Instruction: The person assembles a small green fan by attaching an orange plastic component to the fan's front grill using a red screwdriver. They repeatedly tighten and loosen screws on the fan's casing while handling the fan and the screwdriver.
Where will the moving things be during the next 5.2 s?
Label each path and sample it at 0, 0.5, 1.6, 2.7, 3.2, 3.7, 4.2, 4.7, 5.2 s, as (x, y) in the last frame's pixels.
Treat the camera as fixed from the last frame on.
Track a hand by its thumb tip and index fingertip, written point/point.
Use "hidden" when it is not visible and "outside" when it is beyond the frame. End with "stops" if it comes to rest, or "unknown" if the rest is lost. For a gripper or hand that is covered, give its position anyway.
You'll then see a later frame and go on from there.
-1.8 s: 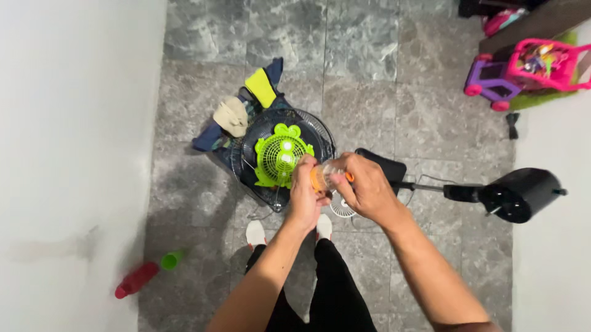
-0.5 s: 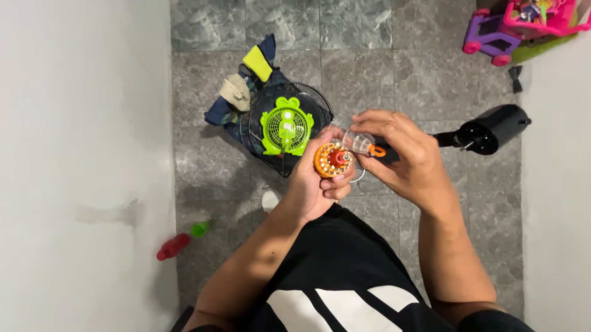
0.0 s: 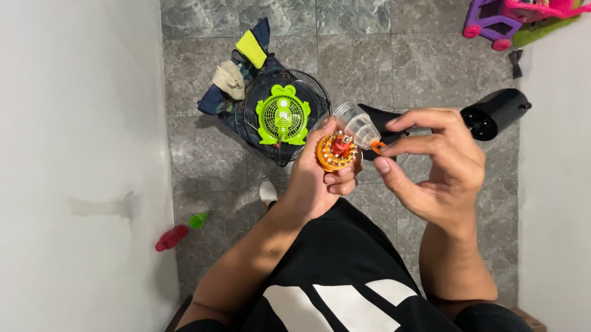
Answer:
orange screwdriver bit holder: (336, 152) (340, 156) (349, 168) (354, 139) (353, 134) stops
clear plastic cap with orange loop: (358, 126) (357, 123) (369, 139) (371, 114) (347, 97) (324, 103) (317, 117) (312, 125) (304, 136)
small red screwdriver: (341, 146) (349, 154) (430, 172) (419, 174) (420, 168) (417, 165) (417, 161) (414, 159) (433, 180)
left hand: (327, 121)/(342, 139) (331, 126)/(344, 139) (342, 133)/(353, 147) (337, 116)/(369, 134) (318, 113)/(341, 117) (314, 141)/(323, 119) (347, 154)/(321, 120) (367, 161)/(322, 125) (368, 157)/(318, 132)
right hand: (375, 157)/(393, 146) (356, 152)/(367, 141) (380, 170)/(388, 160) (367, 154)/(383, 145) (368, 146)/(384, 142) (372, 142)/(385, 138) (372, 146)/(390, 127) (386, 141)/(393, 121) (386, 144)/(402, 137)

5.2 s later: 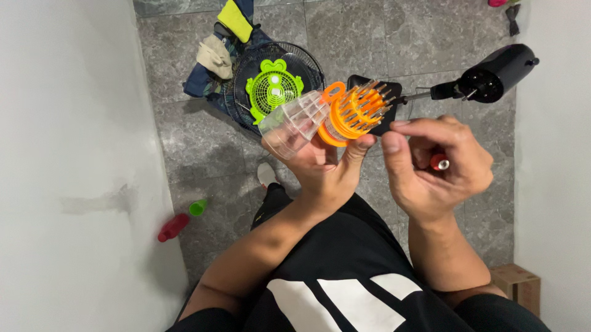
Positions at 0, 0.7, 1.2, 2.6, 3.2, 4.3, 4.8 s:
orange screwdriver bit holder: (353, 115) (349, 108) (347, 102) (350, 100) (357, 96) (373, 94) (366, 100)
clear plastic cap with orange loop: (295, 123) (296, 139) (301, 138) (292, 113) (305, 97) (323, 83) (326, 85)
small red screwdriver: (440, 163) (428, 146) (426, 135) (445, 147) hidden (514, 67) hidden
left hand: (366, 141)/(309, 117) (361, 115)/(339, 105) (363, 110)/(329, 100) (368, 115)/(305, 103) (379, 110)/(319, 92) (380, 118)/(335, 87) (382, 119)/(338, 87)
right hand: (385, 126)/(403, 117) (372, 120)/(382, 117) (375, 110)/(381, 109) (385, 113)/(405, 101) (416, 118)/(406, 96) (443, 70)/(450, 46) (455, 120)/(414, 102)

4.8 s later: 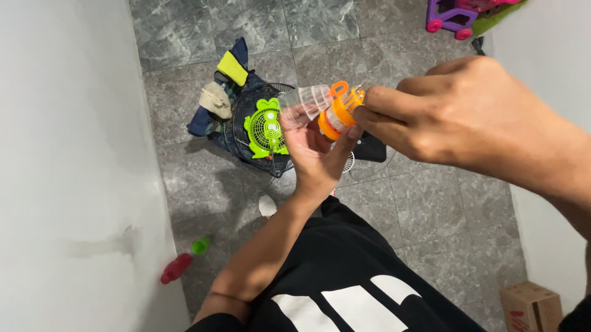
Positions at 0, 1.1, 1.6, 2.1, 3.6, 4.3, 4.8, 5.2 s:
orange screwdriver bit holder: (340, 114) (354, 125) (357, 132) (342, 146) (220, 172) (255, 202) (253, 206) (248, 193)
clear plastic cap with orange loop: (306, 104) (328, 104) (332, 110) (334, 119) (214, 174) (255, 207) (243, 192) (231, 176)
small red screwdriver: hidden hidden (419, 115) (400, 97) hidden hidden (262, 207) (262, 184)
left hand: (356, 129)/(316, 105) (352, 137)/(334, 109) (353, 145)/(339, 112) (327, 147)/(342, 122) (198, 176)/(211, 165) (251, 198)/(254, 201) (254, 200)/(254, 203) (242, 187)/(247, 188)
right hand: (408, 121)/(373, 110) (415, 110)/(393, 90) (396, 136)/(352, 96) (370, 98)/(367, 93) (215, 178)/(211, 169) (250, 197)/(253, 194) (256, 208)/(260, 207) (253, 182)/(254, 181)

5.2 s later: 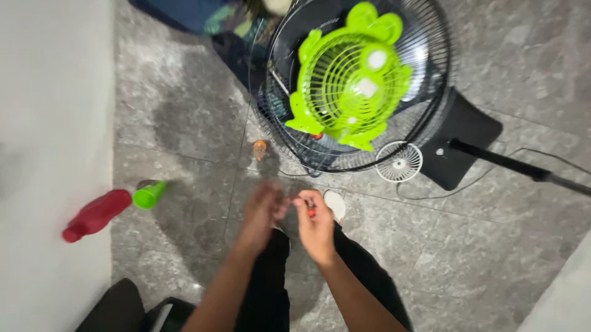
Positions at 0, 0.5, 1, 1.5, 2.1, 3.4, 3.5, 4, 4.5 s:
small red screwdriver: (310, 211) outside hidden hidden (471, 242) hidden hidden hidden hidden
green frog-shaped fan: (351, 83) (351, 83) (351, 83) (351, 83) (351, 83) (357, 229) (369, 260) outside outside
left hand: (271, 186)/(277, 190) (505, 327)/(505, 302) unknown
right hand: (297, 198)/(298, 196) outside unknown

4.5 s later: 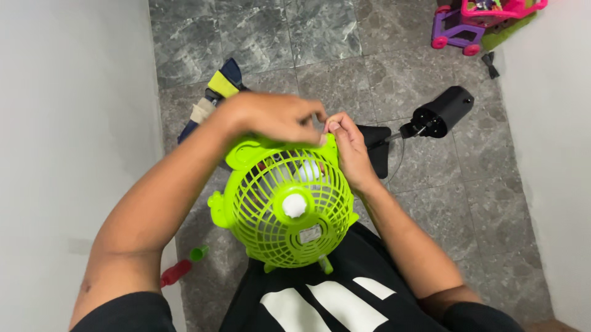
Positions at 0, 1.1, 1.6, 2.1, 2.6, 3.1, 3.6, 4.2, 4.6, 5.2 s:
small red screwdriver: hidden hidden hidden hidden hidden hidden hidden (342, 152) (350, 163) hidden
green frog-shaped fan: (288, 203) (292, 207) (291, 208) (291, 211) (294, 214) (295, 211) stops
left hand: (320, 138)/(320, 119) (323, 154)/(334, 147) (322, 155)/(327, 146) (321, 158)/(326, 155) (324, 159)/(327, 159) (325, 160)/(327, 161) (325, 157)/(331, 150) (318, 154)/(329, 151) (321, 154)/(332, 149) (325, 157)/(334, 151)
right hand: (333, 125)/(328, 132) (343, 166)/(348, 158) (350, 167)/(354, 161) (353, 168)/(361, 163) (347, 173)/(354, 161) (362, 173)/(353, 161) (347, 170)/(345, 158) (342, 154)/(341, 146) (343, 164)/(345, 153) (347, 170)/(352, 153)

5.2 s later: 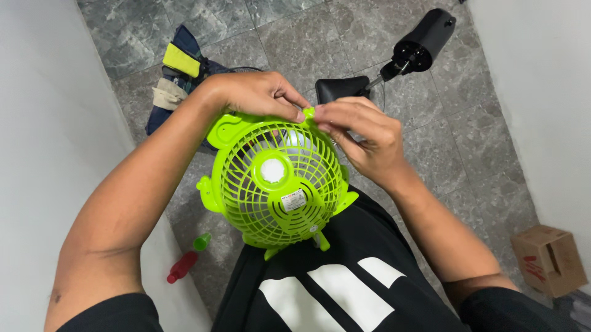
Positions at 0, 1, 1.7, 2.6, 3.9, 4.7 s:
small red screwdriver: hidden (334, 111) (321, 121) hidden hidden (360, 117)
left hand: (299, 121)/(310, 113) (298, 120)/(307, 109) (296, 120)/(306, 112) (296, 121)/(308, 118) (290, 124)/(298, 126) (284, 118)/(297, 108)
right hand: (323, 129)/(324, 110) (340, 115)/(346, 97) (327, 130)/(329, 120) (316, 131)/(315, 119) (318, 132)/(304, 121) (338, 116)/(335, 114)

